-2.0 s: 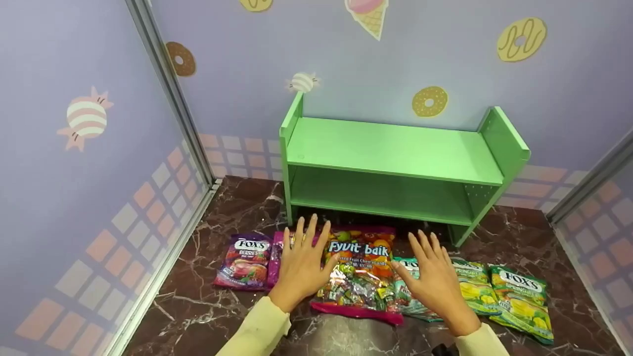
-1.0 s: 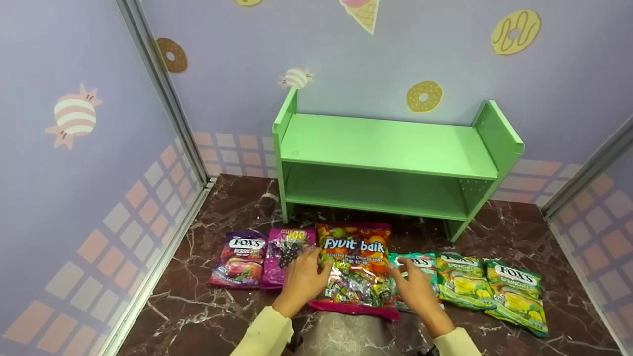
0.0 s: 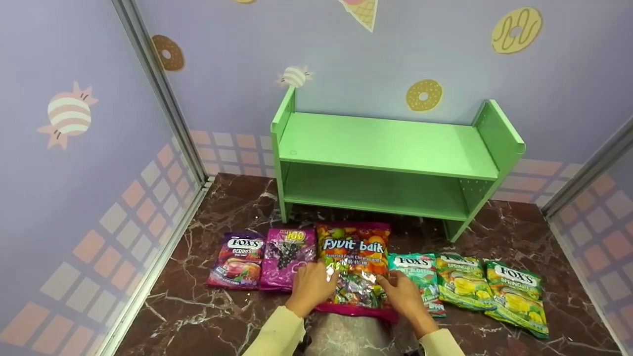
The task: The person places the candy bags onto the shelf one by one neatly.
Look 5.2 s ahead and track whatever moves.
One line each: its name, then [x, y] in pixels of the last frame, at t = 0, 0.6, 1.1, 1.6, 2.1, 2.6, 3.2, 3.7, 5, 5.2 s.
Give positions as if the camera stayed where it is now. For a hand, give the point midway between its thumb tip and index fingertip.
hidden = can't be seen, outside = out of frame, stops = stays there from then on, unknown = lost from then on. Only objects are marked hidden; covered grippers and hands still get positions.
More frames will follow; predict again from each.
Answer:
large orange and pink Fyvit baik candy bag: [354, 268] [354, 268] [353, 266] [353, 262] [358, 263] [368, 269] [373, 271] [371, 260] [366, 240] [367, 239]
left hand: [328, 271] [327, 275] [326, 273] [330, 265] [331, 256] [332, 257] [348, 270] [346, 260] [338, 236] [339, 233]
right hand: [381, 269] [369, 277] [370, 277] [371, 264] [370, 258] [382, 255] [386, 254] [389, 257] [391, 241] [394, 240]

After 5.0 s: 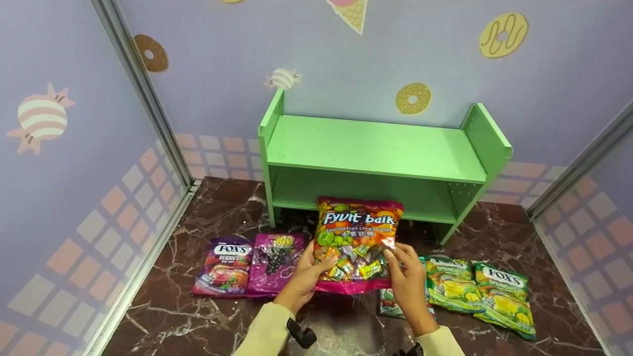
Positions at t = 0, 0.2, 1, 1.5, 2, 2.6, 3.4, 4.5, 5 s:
large orange and pink Fyvit baik candy bag: [356, 245] [357, 244] [355, 233] [349, 228] [348, 227] [346, 227] [345, 228] [323, 206] [315, 202]
left hand: [327, 241] [328, 238] [325, 220] [318, 215] [309, 228] [332, 233] [329, 232] [314, 212] [311, 207]
right hand: [381, 246] [384, 245] [385, 241] [372, 237] [368, 237] [376, 233] [365, 220] [358, 209] [346, 222]

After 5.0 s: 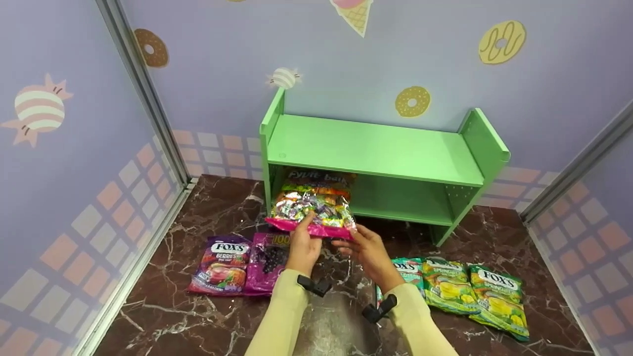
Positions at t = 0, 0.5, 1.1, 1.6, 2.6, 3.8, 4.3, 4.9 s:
teal Fox's mint candy bag: [405, 281] [405, 281] [405, 281] [405, 281] [405, 281] [395, 290] [392, 289] [388, 286]
left hand: [310, 207] [291, 215] [279, 213] [281, 207] [333, 248] [364, 271] stops
right hand: [345, 222] [343, 221] [343, 212] [364, 219] [408, 250] [406, 262] stops

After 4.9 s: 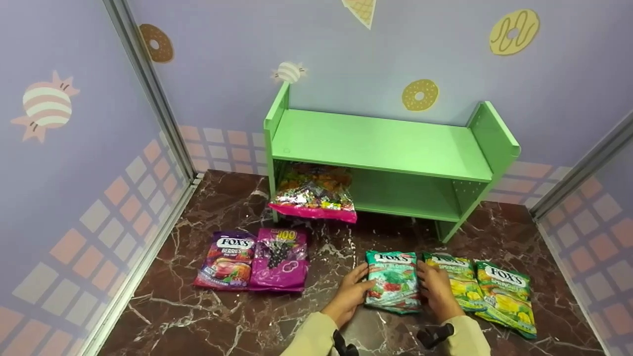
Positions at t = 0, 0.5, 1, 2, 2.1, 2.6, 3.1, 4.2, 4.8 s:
teal Fox's mint candy bag: [393, 282] [391, 279] [390, 262] [390, 235] [390, 233] [388, 231] [391, 229] [412, 208] [428, 203]
left hand: [369, 269] [368, 268] [369, 263] [374, 244] [374, 242] [375, 236] [371, 238] [361, 252] [361, 255]
right hand: [413, 258] [401, 260] [403, 247] [388, 251] [389, 249] [389, 242] [393, 236] [414, 221] [431, 215]

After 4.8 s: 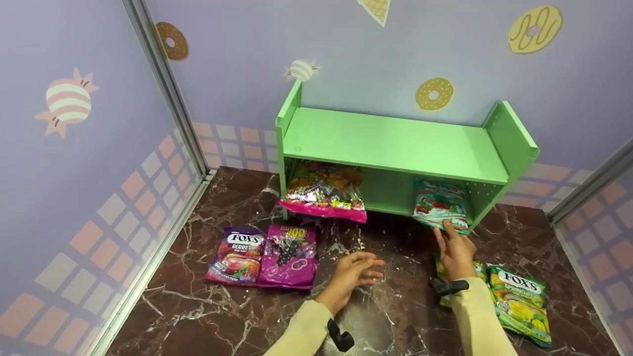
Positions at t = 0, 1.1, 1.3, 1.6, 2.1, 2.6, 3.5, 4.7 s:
green and yellow Fox's candy bag: [474, 275] [474, 275] [474, 275] [474, 275] [474, 275] [476, 281] [456, 279] [435, 264]
left hand: [371, 255] [370, 260] [372, 261] [376, 261] [387, 258] [409, 270] [425, 272] [410, 258]
right hand: [444, 217] [449, 205] [450, 209] [437, 229] [455, 261] [455, 265] [440, 261] [444, 256]

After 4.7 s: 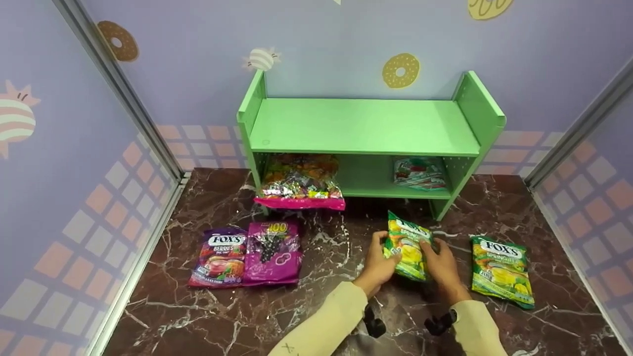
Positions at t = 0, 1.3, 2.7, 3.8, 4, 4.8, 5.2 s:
green and yellow Fox's candy bag: [408, 246] [380, 213] [368, 186] [367, 170] stops
left hand: [392, 240] [358, 211] [350, 220] [295, 221] [274, 222] [250, 254] [253, 258]
right hand: [426, 234] [390, 221] [376, 201] [365, 192] [334, 217] [286, 249] [289, 256]

